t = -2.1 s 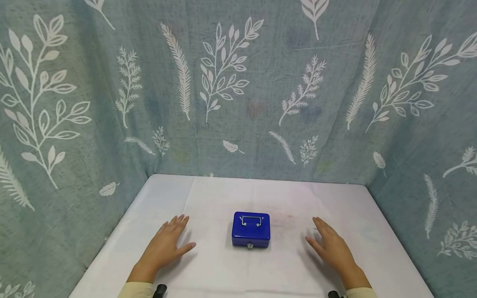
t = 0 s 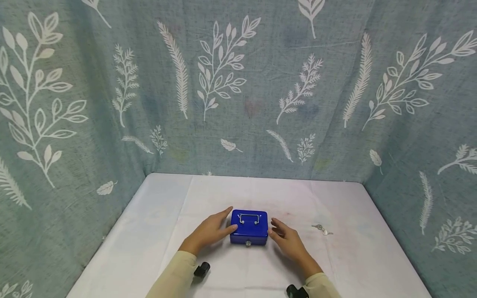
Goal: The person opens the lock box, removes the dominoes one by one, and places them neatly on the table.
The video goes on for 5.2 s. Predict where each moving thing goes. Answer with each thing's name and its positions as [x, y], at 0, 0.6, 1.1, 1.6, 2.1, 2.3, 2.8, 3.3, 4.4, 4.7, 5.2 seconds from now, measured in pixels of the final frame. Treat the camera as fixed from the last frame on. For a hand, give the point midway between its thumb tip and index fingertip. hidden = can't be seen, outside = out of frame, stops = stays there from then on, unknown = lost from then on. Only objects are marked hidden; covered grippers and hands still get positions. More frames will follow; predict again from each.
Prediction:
right hand: [261, 223] [256, 224] [256, 223] [256, 219] [257, 216] [257, 217] [257, 217] [257, 217] [266, 220] [283, 224] [301, 219]

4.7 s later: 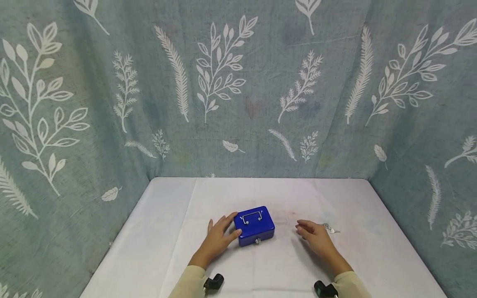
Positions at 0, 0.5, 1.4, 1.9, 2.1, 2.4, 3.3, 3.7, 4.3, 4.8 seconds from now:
silver keys on a ring: [329, 229] [329, 229] [329, 229] [328, 225] [328, 225] [328, 226] [327, 226] [323, 227] [318, 229] [319, 235]
right hand: [288, 224] [306, 218] [316, 218] [318, 222] [317, 223] [317, 226] [317, 227] [314, 227] [310, 227] [308, 231]

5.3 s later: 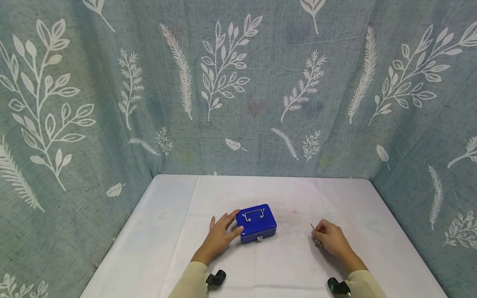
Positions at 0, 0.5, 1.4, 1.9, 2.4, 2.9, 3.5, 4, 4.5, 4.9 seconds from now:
silver keys on a ring: [315, 233] [308, 237] [296, 244] [291, 250] [284, 250] [272, 254] [265, 251] [263, 249] stops
right hand: [305, 232] [298, 234] [287, 239] [278, 244] [274, 245] [263, 246] [257, 247] stops

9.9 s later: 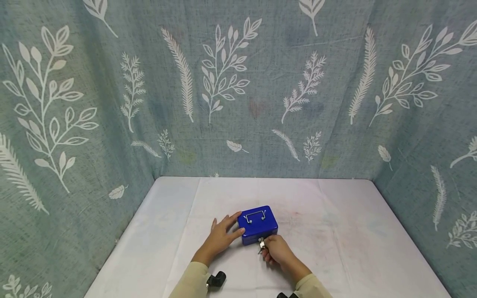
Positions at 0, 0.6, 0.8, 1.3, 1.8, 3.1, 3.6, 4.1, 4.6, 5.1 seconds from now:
right hand: [254, 244] [257, 244] [261, 242] [270, 228] [269, 215] [264, 219] [263, 221] [262, 223] [262, 223] [262, 218]

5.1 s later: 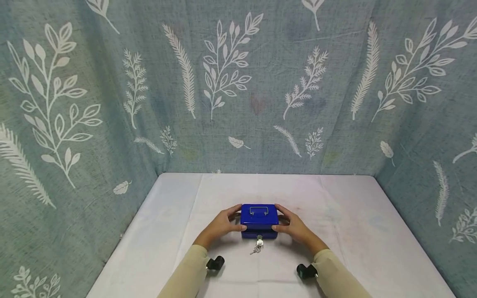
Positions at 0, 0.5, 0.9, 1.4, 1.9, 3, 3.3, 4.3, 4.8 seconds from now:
left hand: [236, 214] [235, 207] [235, 203] [234, 201] [234, 199] [234, 202] [234, 202] [234, 212] [235, 214]
right hand: [264, 214] [264, 206] [266, 204] [267, 200] [266, 199] [265, 203] stops

